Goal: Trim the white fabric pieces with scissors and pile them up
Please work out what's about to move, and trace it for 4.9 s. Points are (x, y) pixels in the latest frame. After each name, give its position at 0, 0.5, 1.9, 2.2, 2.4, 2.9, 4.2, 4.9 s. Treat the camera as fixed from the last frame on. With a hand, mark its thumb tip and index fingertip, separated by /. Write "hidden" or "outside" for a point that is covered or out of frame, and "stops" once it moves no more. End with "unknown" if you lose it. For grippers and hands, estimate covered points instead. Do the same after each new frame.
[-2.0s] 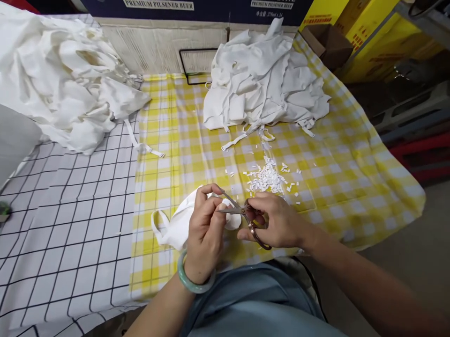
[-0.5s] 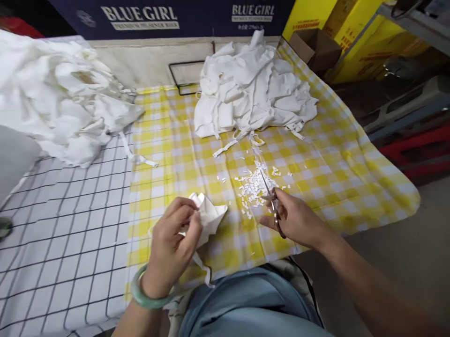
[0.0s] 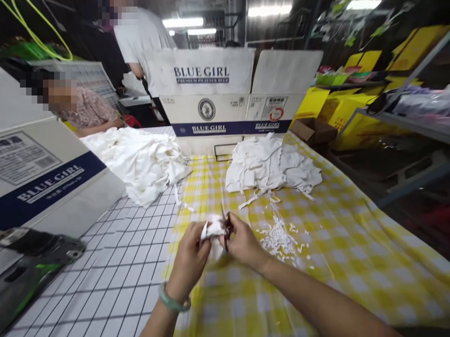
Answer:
metal scissors: (227, 229) (249, 182) (236, 215) stops
white fabric piece with straps: (214, 234) (240, 177) hidden hidden hidden hidden hidden hidden
small bunch of white fabric pieces: hidden hidden (152, 146) (159, 214) (187, 234) (187, 234) hidden hidden
crumpled bunch of white fabric pieces: hidden hidden hidden hidden (155, 170) (146, 159) (146, 240) (173, 235)
left hand: (210, 235)/(218, 227) (234, 185)/(240, 181) (147, 154)/(141, 153) (144, 180)/(163, 180) (171, 201)/(169, 198) (148, 162)/(141, 157) (176, 265)/(185, 266) (197, 282)/(208, 270)
right hand: (223, 235)/(224, 230) (249, 184)/(252, 185) (149, 121)/(152, 120) (149, 182)/(152, 181) (172, 181)/(176, 179) (159, 159)/(157, 152) (194, 270)/(197, 276) (214, 240)/(199, 219)

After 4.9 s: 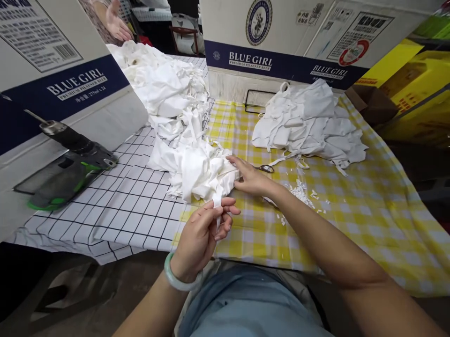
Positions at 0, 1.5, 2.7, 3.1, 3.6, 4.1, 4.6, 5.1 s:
metal scissors: (262, 168) (262, 168) (255, 169) (262, 174) (260, 185) hidden hidden hidden
crumpled bunch of white fabric pieces: (197, 168) (202, 156) stops
white fabric piece with straps: (217, 201) (199, 199) (229, 219) (208, 219) (206, 211) (231, 186) hidden hidden
heap of white fabric pieces: (308, 124) (308, 124) (308, 124) (308, 124) (308, 124) (306, 129) (296, 138) (306, 130)
left hand: (226, 206)/(234, 201) (214, 168)/(218, 178) (242, 187)/(247, 198) (250, 190)/(251, 199) (249, 181)/(247, 191) (276, 125)/(264, 116) (288, 116)/(285, 111) unknown
right hand: (236, 182)/(224, 161) (255, 210)/(260, 192) (267, 171)/(266, 172) (269, 178)/(269, 178) (274, 193)/(271, 194) (299, 146)/(306, 122) (297, 118)/(302, 108) (319, 110)/(342, 80)

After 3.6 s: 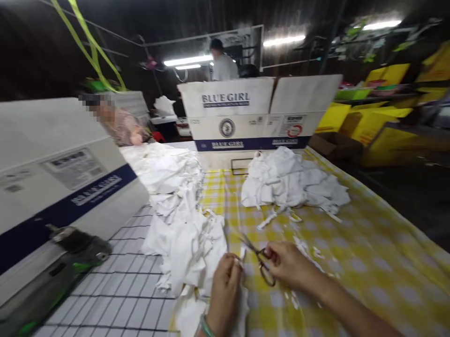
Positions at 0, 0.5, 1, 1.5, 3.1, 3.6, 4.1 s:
white fabric piece with straps: (200, 309) (227, 263) hidden hidden hidden hidden hidden
heap of white fabric pieces: (292, 183) (290, 180) (286, 184) (293, 177) (308, 175) (300, 175) hidden
left hand: (240, 256)/(243, 267) (256, 189)/(245, 182) (267, 175)/(264, 171) unknown
right hand: (274, 264)/(270, 265) (283, 204)/(280, 182) (274, 176)/(276, 167) (285, 173)/(293, 150) unknown

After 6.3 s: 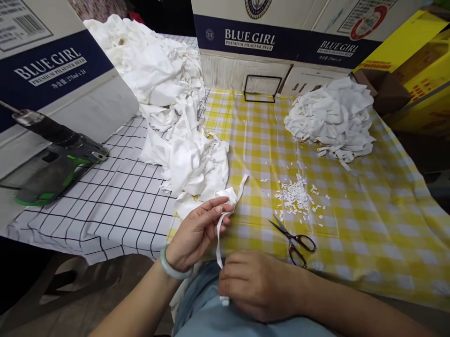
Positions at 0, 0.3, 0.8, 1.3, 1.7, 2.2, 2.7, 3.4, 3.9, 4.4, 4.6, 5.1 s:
metal scissors: (291, 239) (291, 239) (291, 239) (291, 239) (299, 236) (295, 211) (282, 184) (290, 190) (294, 204) stops
white fabric piece with straps: (214, 202) (218, 208) (221, 197) (226, 216) (219, 208) (218, 213) (213, 211) (215, 207) (224, 207) (230, 205) stops
left hand: (226, 208)/(228, 200) (215, 215)/(214, 215) (217, 207)/(226, 213) (216, 168)/(219, 177) (241, 188)/(242, 196) (265, 215)/(267, 228) (262, 188)/(267, 195) (264, 188)/(272, 200) (270, 197)/(271, 213) (275, 199)/(273, 215) (274, 201)/(276, 215) (280, 200)/(281, 215)
right hand: (230, 295)/(223, 301) (235, 223)/(227, 211) (237, 185)/(224, 183) (248, 221)/(243, 215) (314, 242)/(306, 242) (287, 203)/(290, 201) (267, 202)/(273, 195) (253, 209)/(257, 199) (270, 230)/(289, 223) (275, 225)/(291, 224) (275, 223)/(292, 224) (278, 219)/(296, 226)

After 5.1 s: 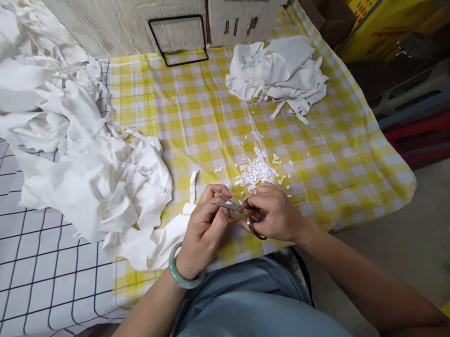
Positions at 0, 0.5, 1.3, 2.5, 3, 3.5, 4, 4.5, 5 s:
metal scissors: (243, 209) (271, 195) hidden (184, 218) (216, 218) (217, 218) (231, 214) (256, 215) (275, 147)
white fabric piece with straps: (151, 245) (161, 244) (130, 248) (124, 236) (137, 225) (142, 222) (146, 219) (196, 231) (155, 250)
left hand: (229, 204)/(236, 221) (246, 225)/(245, 249) (126, 231)/(129, 246) (170, 215)/(189, 225) (190, 214)/(208, 225) (195, 217)/(210, 224) (212, 211)/(224, 222) (188, 230)/(192, 233) (116, 248)/(111, 231)
right hand: (240, 217)/(261, 219) (248, 213)/(259, 205) (248, 217)/(289, 189) (171, 244)/(192, 219) (209, 238)/(231, 224) (212, 235)/(236, 228) (222, 227)/(249, 228) (232, 243)/(238, 210) (149, 242)/(162, 210)

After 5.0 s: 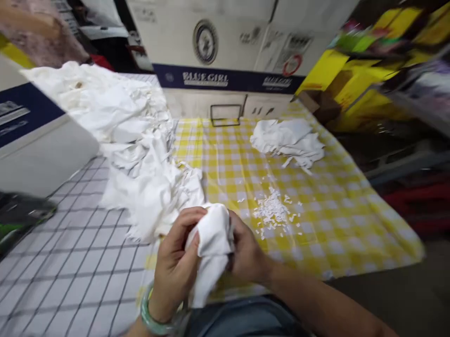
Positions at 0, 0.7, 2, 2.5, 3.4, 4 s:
metal scissors: (288, 189) (301, 133) (252, 214) (212, 215) (231, 230) (242, 235)
white fabric piece with straps: (211, 243) (288, 128) hidden hidden hidden hidden
white fabric piece with straps: hidden hidden (211, 229) (202, 245) (216, 241) (202, 234)
left hand: (198, 231)/(202, 219) (256, 185)/(260, 178) (179, 224)/(185, 219) (187, 271)/(195, 268) (210, 224)/(221, 232) (227, 228)/(235, 242)
right hand: (210, 235)/(217, 217) (279, 140)/(294, 138) (238, 223)/(248, 217) (207, 225)/(204, 219) (213, 243)/(222, 233) (230, 255)/(251, 244)

